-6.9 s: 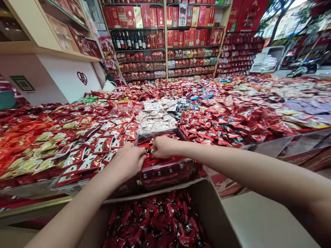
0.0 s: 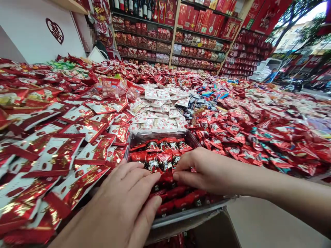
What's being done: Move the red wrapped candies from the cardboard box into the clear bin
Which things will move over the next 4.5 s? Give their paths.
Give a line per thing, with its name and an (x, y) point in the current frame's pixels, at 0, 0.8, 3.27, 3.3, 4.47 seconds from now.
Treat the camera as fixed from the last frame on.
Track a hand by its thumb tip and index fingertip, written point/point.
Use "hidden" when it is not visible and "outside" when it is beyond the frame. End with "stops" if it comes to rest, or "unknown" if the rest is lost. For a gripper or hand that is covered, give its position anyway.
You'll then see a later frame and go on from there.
red wrapped candy: (165, 167) (174, 166) hidden hidden hidden
left hand: (152, 204)/(161, 178) (173, 179)/(165, 180) outside outside outside
right hand: (178, 176)/(188, 187) (180, 178)/(181, 176) outside outside outside

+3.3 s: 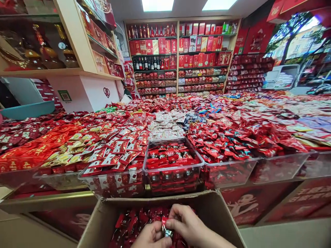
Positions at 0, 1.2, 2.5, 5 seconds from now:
red wrapped candy: (167, 229) (171, 218) (196, 182) hidden
left hand: (174, 241)/(176, 233) (167, 223)/(167, 229) (158, 197)/(165, 189) unknown
right hand: (166, 223)/(170, 224) (173, 215)/(173, 224) (207, 181)/(200, 178) unknown

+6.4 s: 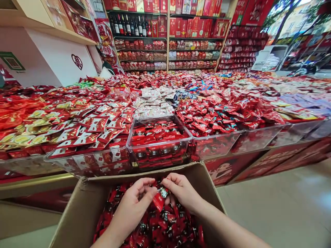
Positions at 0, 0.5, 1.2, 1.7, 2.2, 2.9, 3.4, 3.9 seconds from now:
red wrapped candy: (161, 196) (159, 196) (179, 111) (172, 128) (168, 126) hidden hidden hidden
left hand: (157, 189)/(157, 182) (155, 197)/(156, 185) (169, 130)/(168, 135) (167, 132)/(167, 137) (165, 131)/(164, 138) (160, 178)/(169, 177) unknown
right hand: (162, 179)/(165, 187) (162, 204)/(160, 192) (179, 114)/(180, 107) (176, 126)/(174, 127) (178, 129)/(173, 130) (183, 170)/(181, 172) (161, 215)/(156, 216) (155, 203)/(151, 202)

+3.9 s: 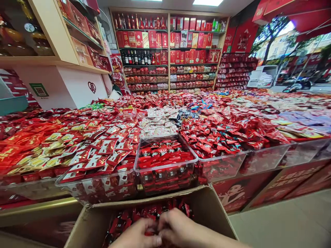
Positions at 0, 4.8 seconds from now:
right hand: (163, 237)/(159, 236) (143, 145)/(146, 145)

